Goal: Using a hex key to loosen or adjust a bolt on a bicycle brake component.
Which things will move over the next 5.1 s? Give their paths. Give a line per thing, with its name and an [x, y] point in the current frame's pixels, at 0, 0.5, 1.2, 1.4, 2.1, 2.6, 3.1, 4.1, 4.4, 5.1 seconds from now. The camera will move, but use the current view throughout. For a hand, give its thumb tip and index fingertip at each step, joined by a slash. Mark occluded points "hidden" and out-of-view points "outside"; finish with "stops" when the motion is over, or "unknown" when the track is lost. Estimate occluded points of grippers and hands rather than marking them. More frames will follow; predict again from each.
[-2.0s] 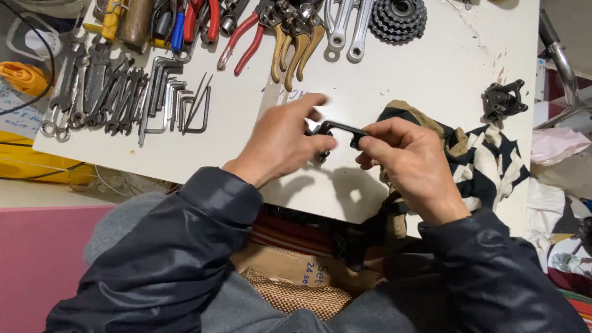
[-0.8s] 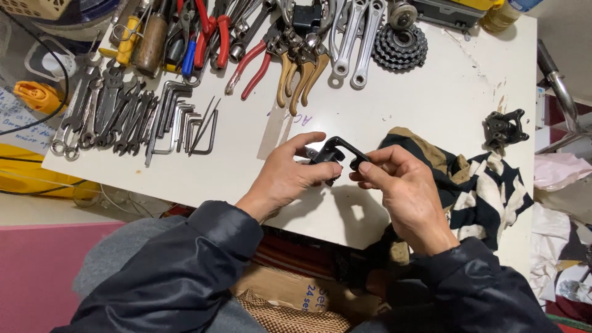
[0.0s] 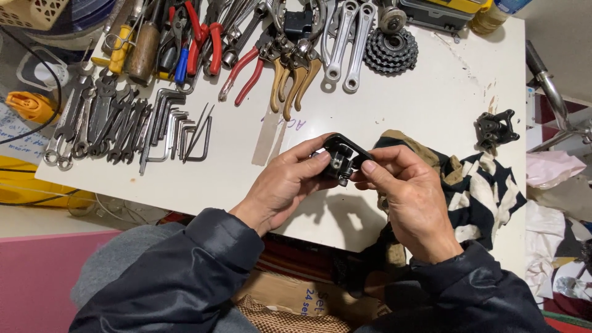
black bicycle brake caliper: [340, 161] [342, 161] [339, 163] [342, 165] [336, 172] [334, 172] [332, 175] [335, 174] [338, 173] [345, 177]
left hand: [328, 152]/[333, 136] [334, 167]/[336, 137] [326, 152]/[338, 158] [328, 154]/[347, 153] [323, 140]/[351, 152] [319, 136]/[345, 149] [317, 140]/[333, 152] [321, 143]/[338, 156] [325, 146]/[342, 153] [319, 153]/[343, 158]
right hand: [364, 162]/[366, 154] [370, 164]/[371, 153] [367, 172]/[373, 162] [368, 171]/[372, 160] [365, 173]/[367, 162] [362, 176]/[362, 165] [355, 176]/[353, 168] [367, 168]/[360, 160] [364, 172]/[362, 158] [351, 195]/[366, 159]

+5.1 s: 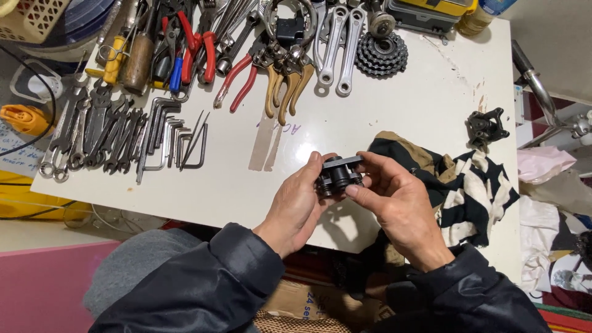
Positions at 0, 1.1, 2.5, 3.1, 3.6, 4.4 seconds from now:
black bicycle brake caliper: [339, 175] [350, 185] [350, 192] [350, 191] [348, 187] [346, 175]
left hand: [313, 152]/[337, 157] [326, 176]/[330, 168] [337, 183]/[346, 175] [337, 184]/[343, 173] [341, 189]/[342, 170] [342, 178]/[343, 157]

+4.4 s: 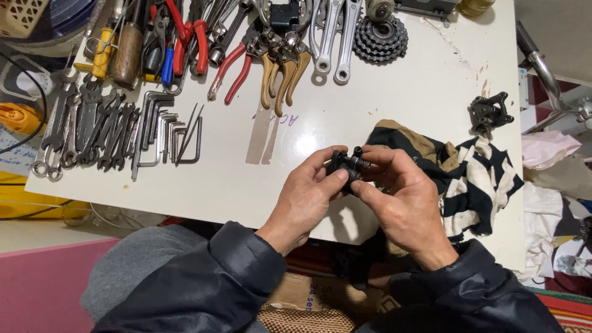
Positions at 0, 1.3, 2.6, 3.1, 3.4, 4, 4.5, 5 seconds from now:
black bicycle brake caliper: [346, 169] [337, 159] [331, 152] [329, 152] [324, 146] [326, 145] [333, 147] [336, 151]
tan and black striped rag: [418, 152] [418, 152] [418, 152] [418, 152] [384, 172] [404, 181] [451, 186] [456, 161]
dark hex key: hidden [371, 171] [396, 153] [389, 148] [375, 154] [355, 163] stops
silver hex key: hidden hidden hidden hidden hidden hidden [392, 161] [375, 157]
left hand: [341, 173]/[342, 150] [334, 157]/[332, 136] [328, 151]/[327, 128] [325, 151]/[324, 131] [315, 145]/[312, 124] [318, 144]/[317, 122] [326, 146]/[322, 123] [328, 147]/[327, 127]
right hand: [353, 185]/[365, 152] [376, 169]/[378, 159] [386, 159]/[392, 149] [402, 145]/[397, 139] [376, 163]/[378, 147] [429, 163]/[425, 142] [477, 143]/[483, 124] [377, 164]/[381, 158]

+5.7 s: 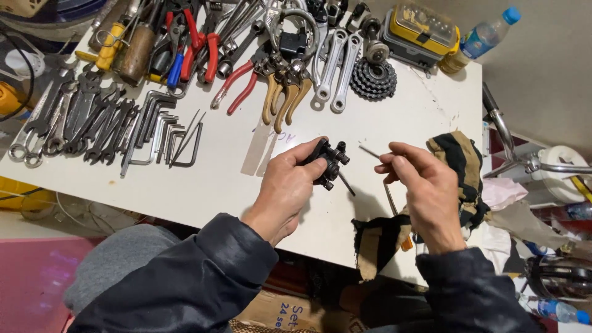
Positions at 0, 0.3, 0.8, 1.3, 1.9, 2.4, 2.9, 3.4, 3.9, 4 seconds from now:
silver hex key: [374, 154] [368, 157] [354, 169] [357, 174] [364, 172] [354, 174] [359, 178] [366, 186] [367, 178] [362, 182]
left hand: [323, 160]/[326, 140] [319, 152]/[316, 128] [319, 154]/[319, 131] [318, 156]/[321, 130] [320, 157]/[323, 134] [314, 156]/[318, 133] [324, 165]/[331, 142] [334, 167]/[340, 143] [334, 165]/[338, 140] [330, 165]/[338, 140]
right hand: [397, 163]/[393, 147] [406, 173]/[401, 149] [387, 190]/[383, 168] [388, 189]/[379, 171] [401, 175]/[395, 158] [375, 194]/[370, 179] [385, 192]/[366, 177] [374, 192]/[366, 189] [372, 190]/[368, 173] [367, 194]/[357, 182]

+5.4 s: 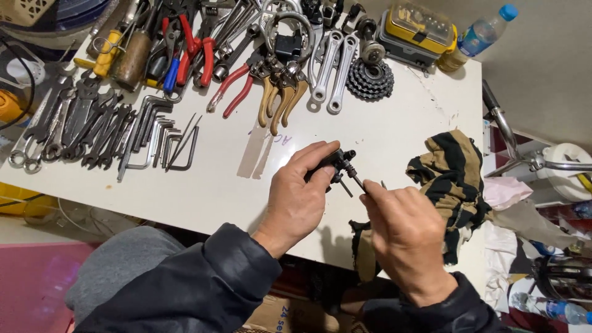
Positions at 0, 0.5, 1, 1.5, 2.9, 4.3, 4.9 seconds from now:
black bicycle brake caliper: [337, 165] [339, 169] [340, 167] [339, 171] [360, 176] [355, 168] [353, 171]
silver hex key: [361, 184] [364, 187] [367, 192] [377, 196] [383, 197] [384, 191] [368, 201]
left hand: [329, 168]/[337, 143] [333, 168]/[341, 147] [332, 170]/[343, 147] [334, 166]/[335, 146] [347, 173]/[350, 157] [344, 161]/[349, 150] [346, 161]/[348, 157]
right hand: [366, 197]/[367, 182] [369, 199]/[360, 184] [372, 195]/[345, 192] [356, 201]/[357, 196] [362, 201]/[363, 199] [386, 205]/[376, 201] [376, 209]/[375, 197]

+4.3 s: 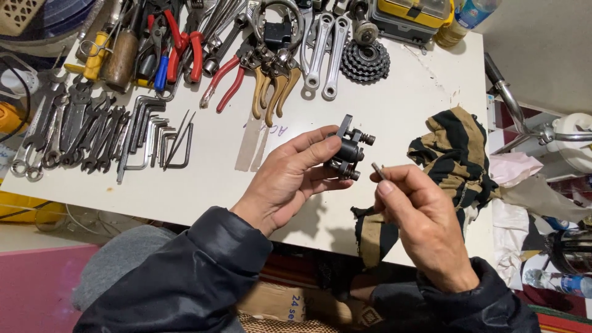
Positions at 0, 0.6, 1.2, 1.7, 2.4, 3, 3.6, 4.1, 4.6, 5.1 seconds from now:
black bicycle brake caliper: [347, 151] [346, 155] [349, 155] [346, 156] [351, 163] [351, 162] [343, 149] [343, 151] [336, 155] [331, 152]
silver hex key: [379, 173] [362, 184] [364, 184] [363, 182] [364, 193] [362, 194] [371, 182] [365, 183] [368, 190] [369, 189]
left hand: [334, 145]/[341, 134] [337, 145]/[341, 141] [340, 151]/[341, 134] [337, 147]/[339, 141] [343, 158]/[344, 143] [342, 160]/[345, 140] [330, 145]/[337, 128] [334, 151]/[343, 124] [356, 183]/[340, 125] [350, 178]/[333, 126]
right hand: [382, 187]/[372, 184] [370, 191]/[369, 179] [372, 187]/[374, 191] [378, 196]/[370, 176] [378, 214]/[368, 184] [372, 206]/[368, 188] [393, 194]/[379, 179] [383, 185]/[373, 190] [378, 194]/[370, 195] [379, 214]/[374, 181]

